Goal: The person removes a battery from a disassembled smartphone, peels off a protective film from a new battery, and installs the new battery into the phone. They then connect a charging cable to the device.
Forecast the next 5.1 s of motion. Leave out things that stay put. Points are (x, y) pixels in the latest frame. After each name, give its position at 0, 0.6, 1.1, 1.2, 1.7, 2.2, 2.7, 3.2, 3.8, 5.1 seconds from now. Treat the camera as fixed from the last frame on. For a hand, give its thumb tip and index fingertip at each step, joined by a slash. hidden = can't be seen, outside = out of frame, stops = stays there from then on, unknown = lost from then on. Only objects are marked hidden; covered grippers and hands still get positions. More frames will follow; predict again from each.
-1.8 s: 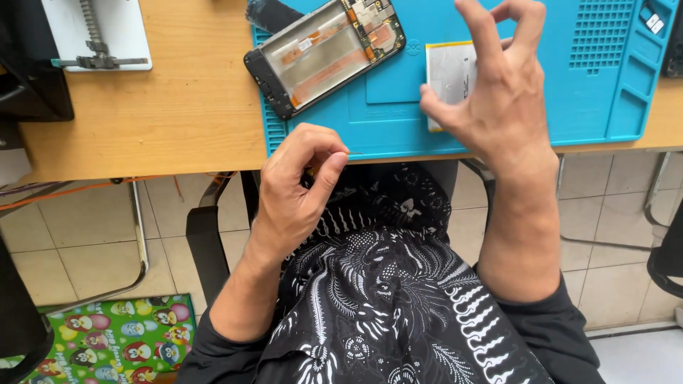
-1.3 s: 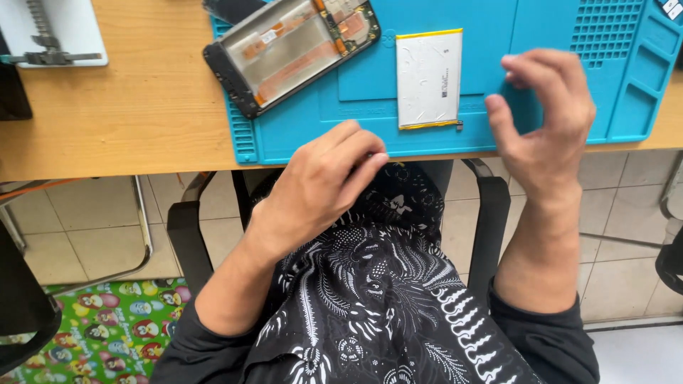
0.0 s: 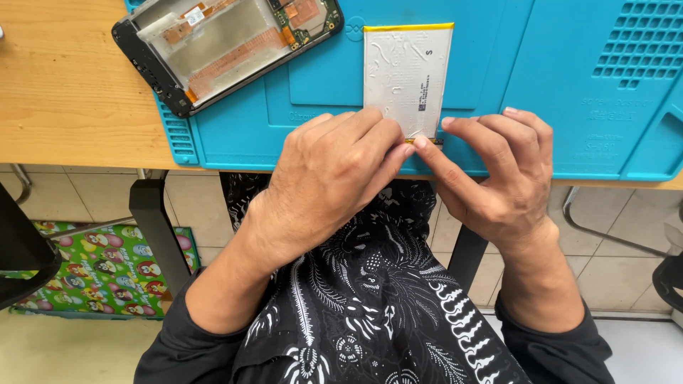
silver phone battery with yellow edges: (406, 82) (406, 82) (406, 82) (406, 82) (406, 82) (406, 82) (406, 82) (406, 82) (406, 82) (427, 81)
thin strip of yellow tape: (412, 141) (393, 141) (391, 141) (390, 141) (382, 144) (390, 142) (385, 143) (384, 143) (378, 141) hidden
left hand: (409, 143)/(381, 154) (355, 130)/(362, 123) (354, 125)/(358, 130) (354, 126)/(358, 129) (350, 128)/(356, 129) (347, 127)/(351, 130) (346, 129)/(358, 128) (346, 127)/(354, 131) (336, 126)/(339, 137) (396, 138)/(460, 56)
right hand: (432, 150)/(419, 141) (439, 153)/(419, 143) (447, 153)/(419, 141) (443, 153)/(419, 144) (427, 155)/(405, 144) (409, 163)/(380, 141) (428, 168)/(413, 140) (428, 165)/(414, 139) (395, 182)/(393, 144) (558, 124)/(568, 85)

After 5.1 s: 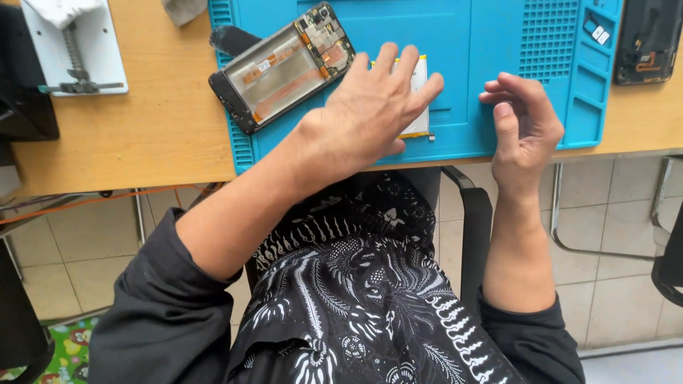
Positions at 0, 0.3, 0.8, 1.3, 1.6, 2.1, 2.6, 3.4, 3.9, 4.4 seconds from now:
silver phone battery with yellow edges: (411, 101) (416, 113) (422, 139) (402, 119) (388, 128) (385, 127) (377, 125) (382, 119) (382, 127) (382, 125)
thin strip of yellow tape: hidden hidden (390, 133) (361, 160) (360, 175) (356, 178) (353, 174) (355, 136) (356, 114) (356, 107)
left hand: (396, 146)/(430, 78) (408, 157)/(454, 70) (368, 171)/(403, 126) (364, 212)/(371, 194) (365, 213)/(372, 200) (360, 205)/(370, 202) (362, 205)/(367, 202) (363, 140)/(371, 141) (367, 89)/(367, 94) (362, 91)/(368, 69)
right hand: (503, 102)/(501, 79) (497, 110)/(503, 77) (455, 120)/(456, 114) (403, 96)/(398, 98) (386, 108)/(386, 96) (365, 109)/(361, 84) (369, 120)/(355, 118) (378, 134)/(367, 125) (375, 132)/(365, 130) (380, 132)/(366, 132)

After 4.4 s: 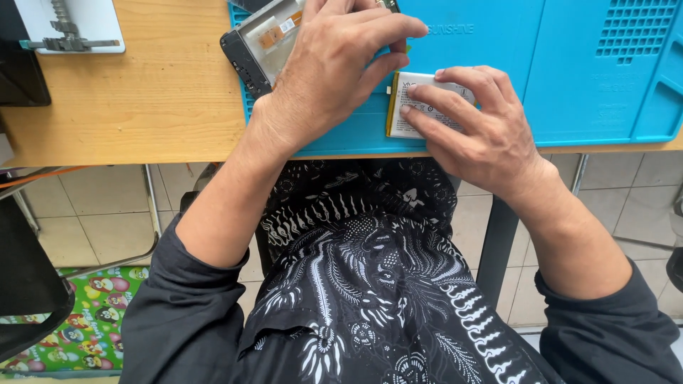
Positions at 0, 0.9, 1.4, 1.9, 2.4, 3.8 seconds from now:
silver phone battery with yellow edges: (429, 106) (429, 104) (430, 105) (428, 103) (426, 103) (461, 102)
thin strip of yellow tape: (397, 80) (395, 77) (397, 77) (396, 77) (396, 77) (424, 88)
left hand: (406, 59)/(418, 33) (404, 60)/(414, 30) (400, 52)/(414, 28) (400, 50)/(415, 32) (398, 49)/(412, 36) (423, 92)/(433, 75)
right hand: (425, 113)/(408, 111) (422, 110)/(401, 106) (409, 119)/(389, 119) (404, 121)/(389, 119) (433, 109)/(396, 97) (452, 97)/(433, 106)

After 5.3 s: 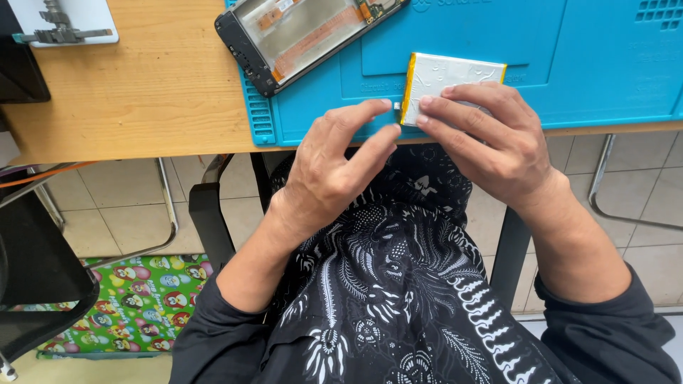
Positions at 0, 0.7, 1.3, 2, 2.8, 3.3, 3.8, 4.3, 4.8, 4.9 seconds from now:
thin strip of yellow tape: (401, 125) (404, 129) (407, 110) (410, 69) (409, 68) (406, 83) stops
left hand: (387, 137)/(390, 128) (392, 140)/(399, 146) (404, 107)/(402, 117) (403, 82)/(397, 92) (405, 71)/(398, 82) (380, 60)/(410, 53) (381, 65)/(408, 53) (384, 64)/(406, 54) (389, 66)/(407, 42) (385, 63)/(397, 34)
right hand: (435, 124)/(421, 118) (438, 126)/(420, 117) (438, 127)/(420, 117) (439, 126)/(418, 119) (437, 126)/(419, 120) (436, 118)/(409, 107) (428, 116)/(412, 106) (431, 117)/(404, 114) (420, 129)/(430, 69) (421, 132)/(440, 73)

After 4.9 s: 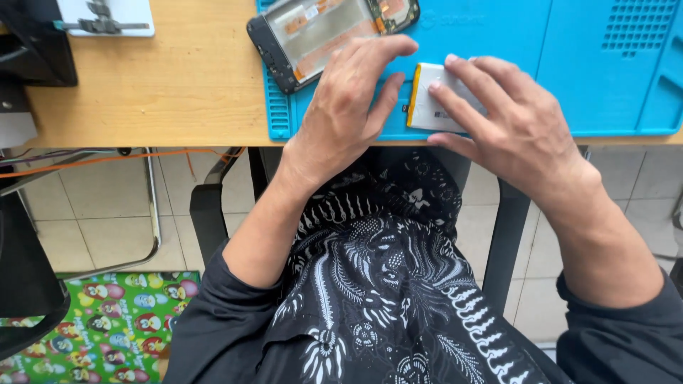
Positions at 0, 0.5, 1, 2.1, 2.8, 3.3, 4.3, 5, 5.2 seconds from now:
silver phone battery with yellow edges: (448, 98) (468, 103) (443, 152) (439, 215) (378, 194) (292, 194) (395, 60) (434, 67) (435, 68)
opened smartphone: (326, 30) (326, 30) (326, 30) (326, 30) (326, 30) (314, 12) (429, 53) (442, 51) (449, 47)
thin strip of yellow tape: (412, 95) (460, 70) (452, 126) (445, 184) (382, 171) (284, 161) (431, 39) (472, 61) (471, 62)
left hand: (398, 73)/(410, 48) (415, 106)/(411, 67) (426, 136)/(426, 140) (423, 219)/(426, 190) (359, 176)/(376, 168) (264, 161)/(286, 164) (384, 72)/(395, 18) (425, 70)/(469, 25) (424, 68)/(466, 24)
right hand: (425, 138)/(442, 88) (525, 74)/(498, 94) (464, 122)/(455, 124) (492, 169)/(466, 171) (427, 165)/(404, 166) (355, 86)/outside (436, 97)/(442, 73) (437, 119)/(440, 102) (441, 116)/(442, 99)

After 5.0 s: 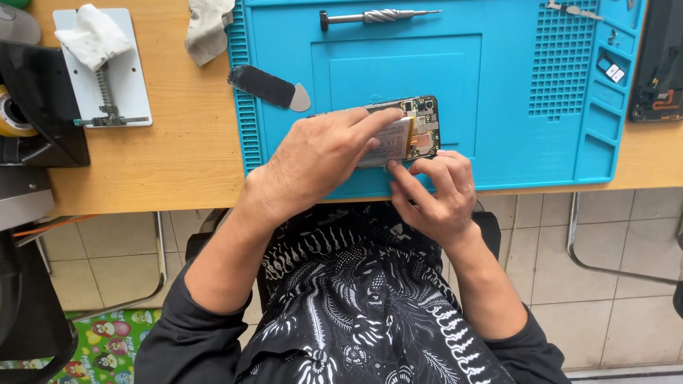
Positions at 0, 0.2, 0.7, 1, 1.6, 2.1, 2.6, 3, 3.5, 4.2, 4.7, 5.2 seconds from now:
silver phone battery with yellow edges: (379, 142) (380, 142) (375, 138) (380, 140) (379, 137) (378, 136) (370, 136) (385, 216) (362, 315) hidden hidden (358, 283)
opened smartphone: (379, 133) (380, 133) (380, 133) (379, 134) (379, 134) (380, 133) (371, 133) (402, 208) (388, 307) outside (398, 381) (363, 258)
thin strip of yellow tape: (410, 137) (409, 137) (401, 131) (406, 136) (404, 133) (401, 131) (397, 128) (413, 202) (379, 314) hidden hidden (360, 256)
left hand: (373, 142)/(401, 111) (372, 141)/(399, 109) (362, 135)/(386, 106) (371, 150)/(393, 112) (368, 153)/(390, 103) (385, 169)/(386, 108) (376, 169)/(378, 87) (401, 240)/(362, 185) (354, 321)/(343, 302) (353, 343)/(347, 343) (359, 341)/(353, 338) (347, 316)/(330, 278)
right hand: (392, 178)/(393, 165) (392, 178)/(392, 163) (392, 181)/(392, 163) (390, 180)/(393, 163) (393, 180)/(392, 164) (394, 178)/(392, 163) (419, 175)/(425, 156) (417, 230)/(416, 195) (382, 325)/(380, 298) (353, 377)/(368, 377) (371, 373)/(372, 366) (374, 300)/(378, 266)

